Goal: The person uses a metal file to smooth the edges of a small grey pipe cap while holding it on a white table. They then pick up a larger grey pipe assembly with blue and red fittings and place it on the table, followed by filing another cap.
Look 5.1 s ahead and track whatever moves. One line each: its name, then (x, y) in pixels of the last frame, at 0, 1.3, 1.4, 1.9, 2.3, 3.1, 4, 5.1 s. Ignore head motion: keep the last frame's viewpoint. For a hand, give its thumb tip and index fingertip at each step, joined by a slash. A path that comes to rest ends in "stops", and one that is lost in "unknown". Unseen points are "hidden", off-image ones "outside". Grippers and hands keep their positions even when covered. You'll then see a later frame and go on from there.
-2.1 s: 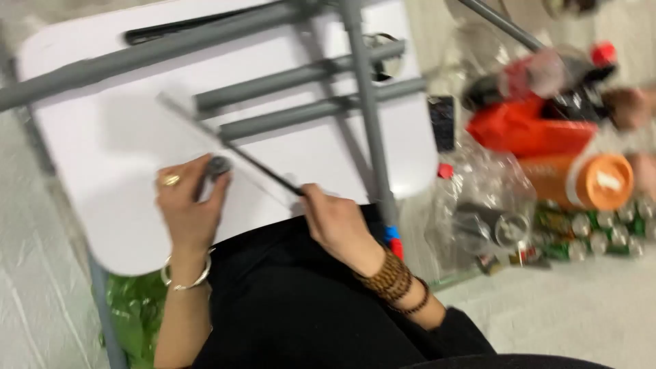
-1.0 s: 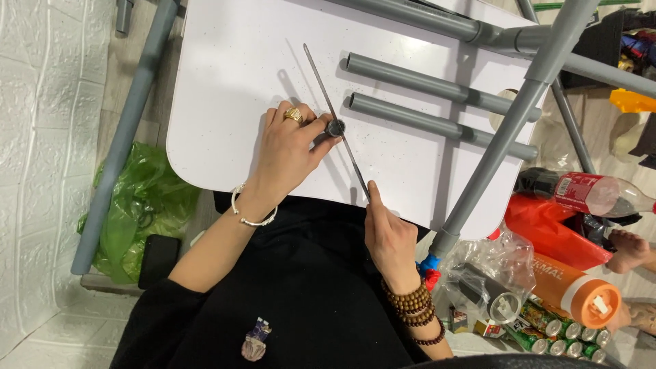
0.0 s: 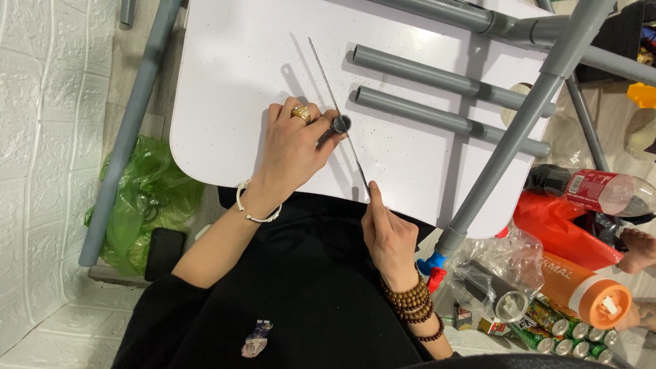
flat metal file blade with black handle: (344, 127) (348, 136) (345, 125) (343, 123) (343, 124) (346, 128) (379, 142) (349, 163)
left hand: (341, 137)/(334, 120) (342, 137)/(334, 124) (342, 138)/(334, 123) (342, 139)/(336, 122) (342, 139)/(335, 123) (341, 135)/(334, 119) (334, 127)/(327, 98) (336, 107)/(335, 106)
right hand: (377, 204)/(371, 177) (380, 211)/(371, 187) (379, 204)/(371, 179) (377, 201)/(369, 175) (374, 203)/(367, 178) (376, 211)/(370, 183) (400, 233)/(395, 208) (382, 245)/(376, 221)

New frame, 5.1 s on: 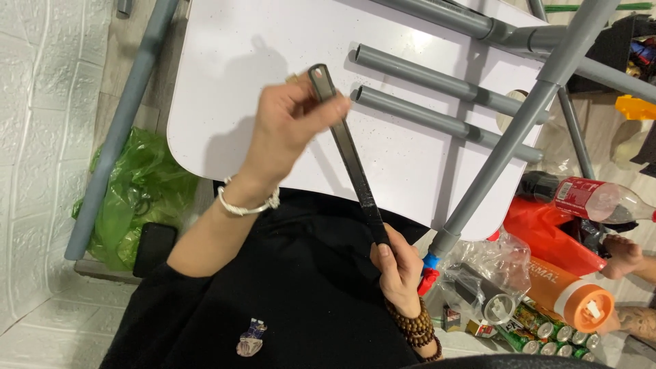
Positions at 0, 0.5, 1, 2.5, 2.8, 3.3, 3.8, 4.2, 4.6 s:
flat metal file blade with black handle: (353, 164) (386, 141) (354, 129) (345, 119) (349, 132) (348, 134) (349, 134) (351, 141) (346, 122)
left hand: (345, 107)/(344, 106) (313, 118)/(316, 80) (340, 128)/(332, 100) (342, 123)/(332, 109) (343, 122)/(331, 107) (340, 122)/(330, 104) (340, 127)/(331, 111) stops
right hand: (381, 246)/(375, 222) (411, 217)/(403, 201) (379, 207)/(379, 181) (374, 205)/(371, 167) (374, 216)/(370, 177) (373, 218)/(367, 179) (373, 216)/(370, 177) (373, 220)/(368, 182) (371, 208)/(366, 168)

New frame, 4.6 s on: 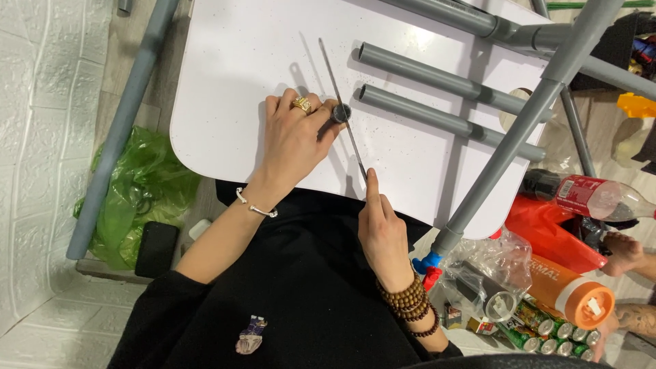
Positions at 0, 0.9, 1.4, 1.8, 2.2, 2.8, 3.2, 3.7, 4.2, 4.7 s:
flat metal file blade with black handle: (347, 121) (348, 128) (346, 119) (344, 118) (343, 115) (349, 135) (347, 134) (347, 128) (345, 114) (342, 107)

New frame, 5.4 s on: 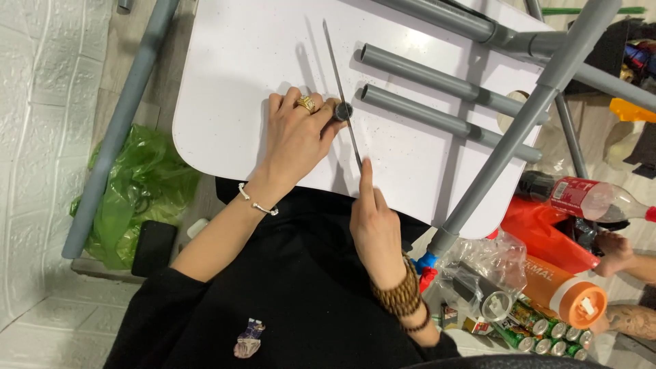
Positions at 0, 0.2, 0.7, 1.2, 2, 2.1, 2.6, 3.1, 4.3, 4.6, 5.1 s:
flat metal file blade with black handle: (345, 107) (352, 138) (346, 116) (343, 108) (346, 114) (347, 124) (352, 140) (349, 135) (346, 145) (340, 148) (354, 158)
small grey pipe cap: (342, 112) (340, 110) (339, 111) (340, 111) (341, 111) (340, 111) (341, 109) (341, 107) (334, 108) (327, 120) (324, 138)
left hand: (343, 122)/(336, 104) (341, 120)/(334, 102) (339, 122)/(333, 103) (340, 120)/(333, 102) (344, 120)/(334, 102) (343, 120)/(334, 102) (344, 121)/(335, 101) (338, 120)/(339, 118) (332, 116)/(328, 116) (327, 125)/(319, 126) (318, 146)/(328, 129)
right hand: (367, 199)/(366, 157) (371, 222)/(369, 181) (365, 207)/(365, 165) (365, 200)/(366, 158) (368, 204)/(368, 163) (368, 212)/(369, 172) (373, 226)/(373, 185) (375, 221)/(373, 180) (393, 216)/(383, 181) (398, 213)/(383, 184) (423, 209)/(402, 181)

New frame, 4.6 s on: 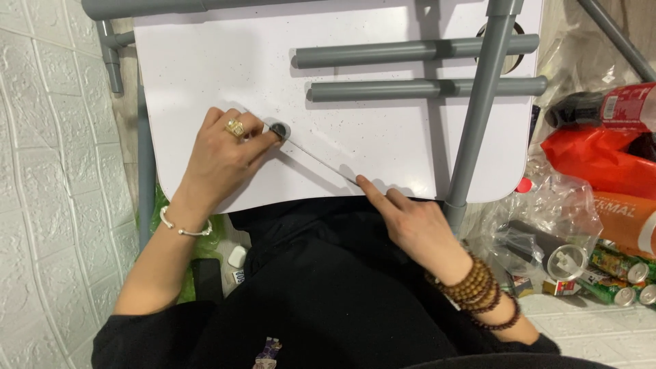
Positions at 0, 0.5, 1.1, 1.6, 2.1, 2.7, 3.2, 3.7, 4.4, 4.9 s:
flat metal file blade with black handle: (305, 153) (323, 158) (328, 169) (349, 96) (338, 116) (332, 119) (336, 115) (341, 123) (334, 125) (345, 122)
small grey pipe cap: (278, 131) (288, 148) (274, 172) (288, 52) (299, 71) (299, 71) (296, 79) (298, 98) (296, 99) (291, 97)
left hand: (279, 137)/(271, 140) (285, 157)/(288, 138) (267, 196)/(276, 142) (272, 46)/(292, 37) (285, 59)/(289, 61) (282, 67)/(284, 58) (281, 79)/(284, 67) (312, 123)/(301, 80) (311, 119)/(291, 82) (305, 112)/(283, 81)
right hand: (387, 199)/(359, 176) (410, 189)/(376, 167) (401, 222)/(383, 192) (372, 200)/(372, 157) (351, 215)/(354, 177) (347, 229)/(346, 185) (353, 222)/(353, 180) (368, 223)/(362, 188) (364, 222)/(359, 178) (367, 220)/(363, 180)

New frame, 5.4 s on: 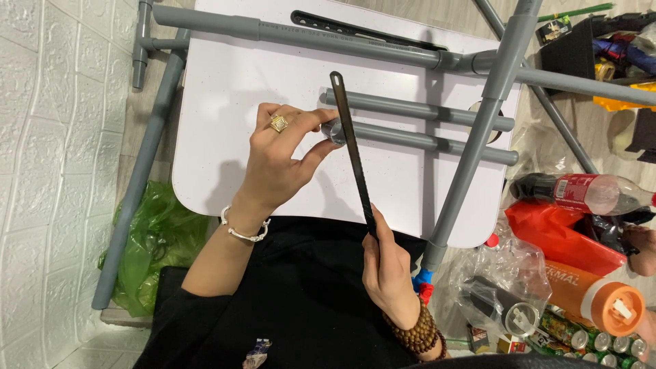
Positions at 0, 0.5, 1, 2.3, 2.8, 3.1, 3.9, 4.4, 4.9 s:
flat metal file blade with black handle: (355, 157) (356, 156) (357, 156) (363, 158) (360, 158) (359, 157) (354, 147) (354, 145) (357, 135)
left hand: (341, 144)/(335, 121) (342, 144)/(335, 122) (341, 146)/(335, 122) (349, 155)/(341, 124) (344, 149)/(336, 124) (341, 148)/(335, 121) (336, 138)/(333, 114) (337, 137)/(332, 116) (352, 146)/(345, 123)
right hand: (370, 244)/(373, 206) (372, 243)/(373, 205) (374, 241)/(376, 204) (376, 243)/(376, 207) (385, 245)/(383, 205) (384, 244)/(382, 205) (378, 237)/(379, 195) (379, 235)/(381, 193) (382, 226)/(377, 186)

